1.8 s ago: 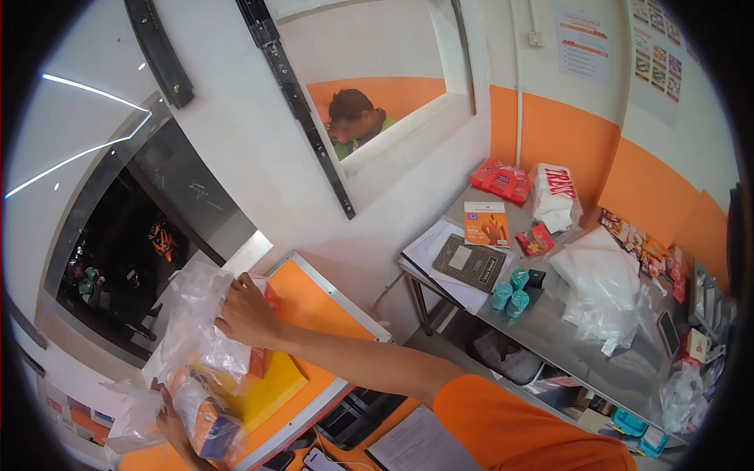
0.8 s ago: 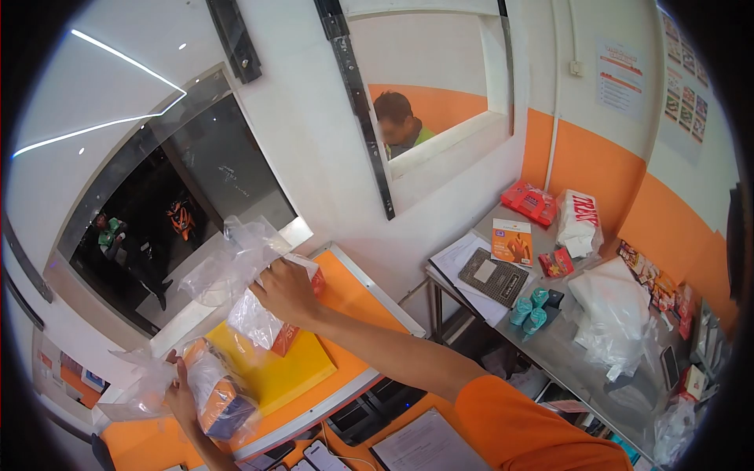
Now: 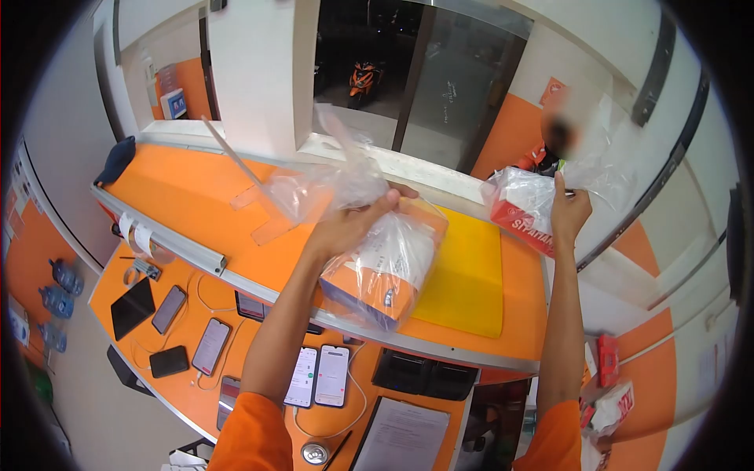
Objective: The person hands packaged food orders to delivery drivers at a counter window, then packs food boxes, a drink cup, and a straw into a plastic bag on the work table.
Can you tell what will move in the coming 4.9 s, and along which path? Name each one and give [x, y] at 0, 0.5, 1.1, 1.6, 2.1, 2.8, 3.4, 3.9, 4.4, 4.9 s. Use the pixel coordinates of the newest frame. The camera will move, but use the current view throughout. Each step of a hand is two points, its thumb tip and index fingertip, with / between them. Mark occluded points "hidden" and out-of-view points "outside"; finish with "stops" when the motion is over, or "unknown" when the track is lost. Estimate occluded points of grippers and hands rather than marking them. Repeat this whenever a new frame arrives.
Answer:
bagged red and white food box: [525, 207] [507, 190] [497, 209] [486, 186] [482, 191] [432, 166] [424, 159] stops
left hand: [402, 192]/[410, 195] [396, 190]/[405, 198] [401, 190]/[408, 198] [398, 194]/[404, 199] [395, 187]/[402, 202] [394, 189]/[395, 191] [399, 197]/[395, 200] stops
right hand: [558, 172]/[565, 187] [541, 166]/[545, 184] [533, 188]/[533, 195] [513, 154]/[527, 169] [514, 162]/[523, 174] [435, 122]/[446, 142] [473, 160]/[490, 138] [515, 216]/[545, 196] [497, 230]/[503, 211] [496, 229]/[501, 213]

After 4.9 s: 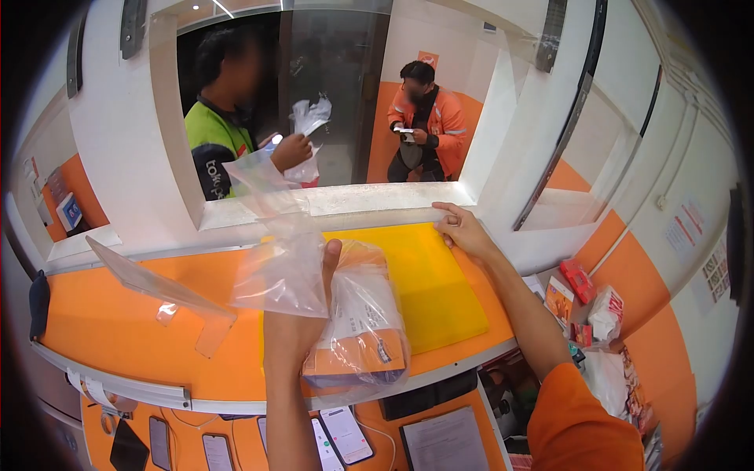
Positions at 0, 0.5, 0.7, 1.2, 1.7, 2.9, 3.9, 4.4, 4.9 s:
bagged orange and blue food box: [355, 324] [354, 320] [354, 321] [354, 320] [348, 301] [258, 199] stops
left hand: [337, 242]/[327, 257] [335, 243]/[322, 253] [337, 243]/[323, 253] [329, 241]/[322, 251] [299, 208]/[288, 222] [265, 178]/[190, 206] [326, 355]/[295, 347] [329, 358]/[295, 353] [322, 362]/[292, 353]
right hand: [436, 227]/[432, 208] [435, 228]/[433, 208] [435, 229]/[433, 208] [436, 227]/[433, 214] [395, 259]/[382, 231] [374, 272]/[373, 260] [377, 284]/[377, 281] [393, 354]/[391, 337] [387, 354]/[387, 344]

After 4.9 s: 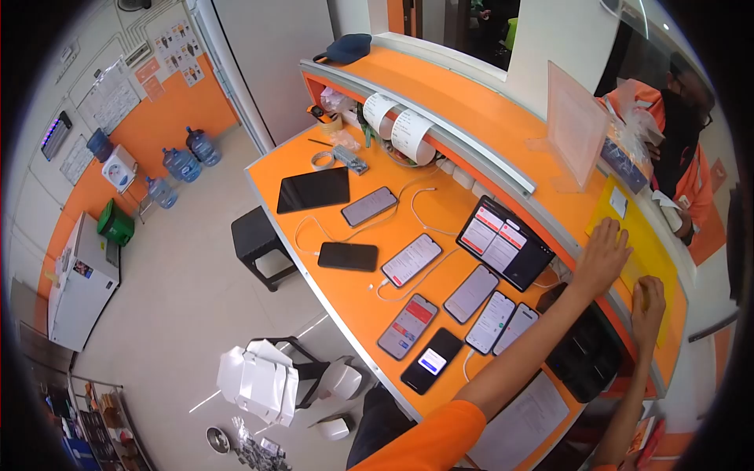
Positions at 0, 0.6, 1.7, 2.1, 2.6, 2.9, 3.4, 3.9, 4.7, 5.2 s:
left hand: [629, 251]/[620, 232] [591, 252]/[597, 237] unknown
right hand: [640, 287]/[642, 283] [626, 295]/[629, 287] unknown

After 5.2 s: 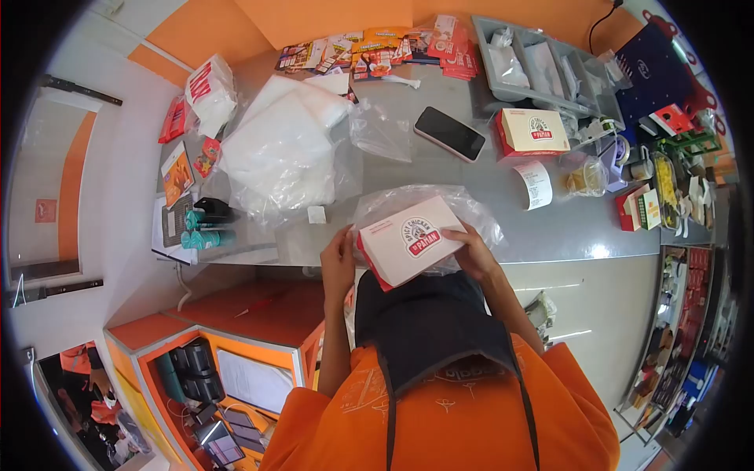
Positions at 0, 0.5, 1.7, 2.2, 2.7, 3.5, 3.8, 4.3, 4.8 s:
large clear plastic bag: [426, 218] [395, 203] [391, 207] [421, 216] [492, 211] [423, 214] [405, 217] [414, 214] [416, 212]
white and red food box: [410, 241] [417, 225] [373, 233] [411, 243] [491, 220] [410, 233] [395, 236] [382, 229] [383, 225]
cream and red food box: [533, 132] [533, 132] [533, 132] [533, 132] [533, 132] [533, 132] [530, 132] [519, 135] [491, 174]
left hand: [350, 234]/[351, 226] [330, 241]/[338, 234] [321, 216]/[347, 211] [396, 188]/[397, 185] [400, 295]/[354, 256] [441, 218]/[407, 210] [406, 207]/[389, 203] [444, 210]/[400, 199] [441, 227]/[423, 209]
right hand: [445, 230]/[435, 215] [446, 216]/[451, 191] [379, 215]/[359, 196] [398, 213]/[394, 206] [654, 219]/[667, 248] [632, 199]/[633, 189] [535, 137]/[553, 142] [526, 135]/[537, 125] [486, 175]/[505, 154]

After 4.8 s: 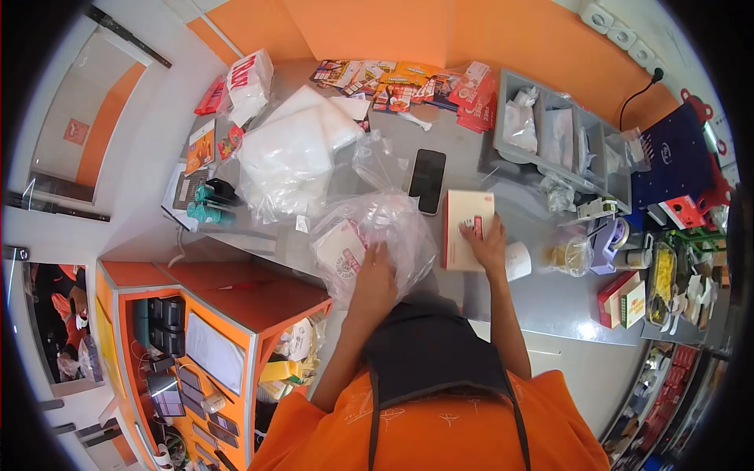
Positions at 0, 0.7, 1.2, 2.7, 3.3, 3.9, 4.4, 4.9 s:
large clear plastic bag: [377, 247] [372, 245] [342, 255] [355, 256] [377, 244] [371, 245] stops
cream and red food box: [469, 230] [472, 256] [367, 242] [388, 235] [386, 224] stops
printed paper receipt: [517, 261] [517, 261] [517, 261] [517, 261] [517, 261] [515, 305] [554, 280] [586, 267]
left hand: [396, 267]/[385, 247] [371, 254]/[354, 221] [367, 265]/[352, 250] [377, 282]/[369, 274] [385, 295]/[391, 284] [509, 294]/[511, 300] [548, 281]/[550, 264] [563, 309]/[562, 303]
right hand: [463, 229]/[490, 213] [467, 256]/[472, 243] [364, 231]/[357, 225] [391, 228]/[387, 212] [384, 223]/[396, 199] [539, 312]/[538, 305] [586, 302]/[591, 287] [636, 278]/[636, 256]

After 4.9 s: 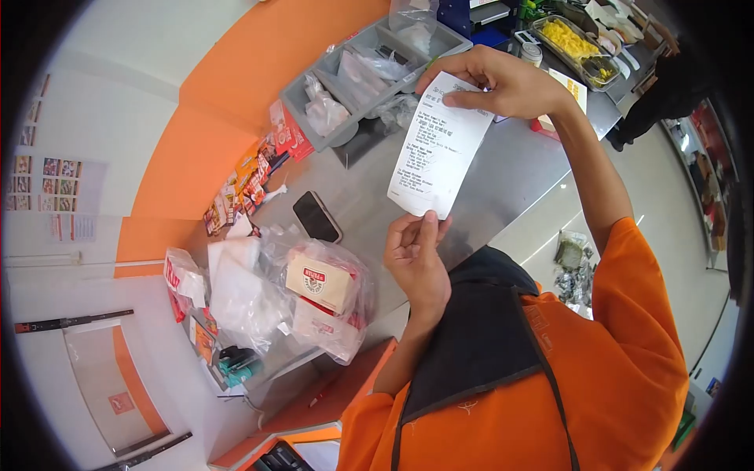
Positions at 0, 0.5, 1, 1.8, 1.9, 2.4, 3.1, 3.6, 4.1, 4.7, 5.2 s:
printed paper receipt: [441, 146] [427, 143] [423, 147] [402, 233] [400, 233] [398, 235] [398, 234] [399, 234] [399, 235] [402, 225] [381, 210]
left hand: [428, 216]/[423, 212] [424, 216]/[420, 214] [419, 214]/[415, 204] [391, 258]/[382, 256] [389, 257]/[378, 257] [388, 255]/[378, 259] [387, 256]/[376, 258] [388, 256]/[378, 258] [386, 254]/[374, 255] [397, 250]/[388, 238] [396, 246]/[386, 233]
right hand: [448, 103]/[420, 92] [428, 96]/[399, 89] [418, 110]/[392, 102] [373, 36]/[378, 35] [400, 42]/[404, 40] [395, 51]/[388, 47] [381, 62]/[379, 64] [360, 56]/[373, 58] [363, 42]/[370, 27] [525, 322]/[522, 324] [508, 258]/[514, 248]

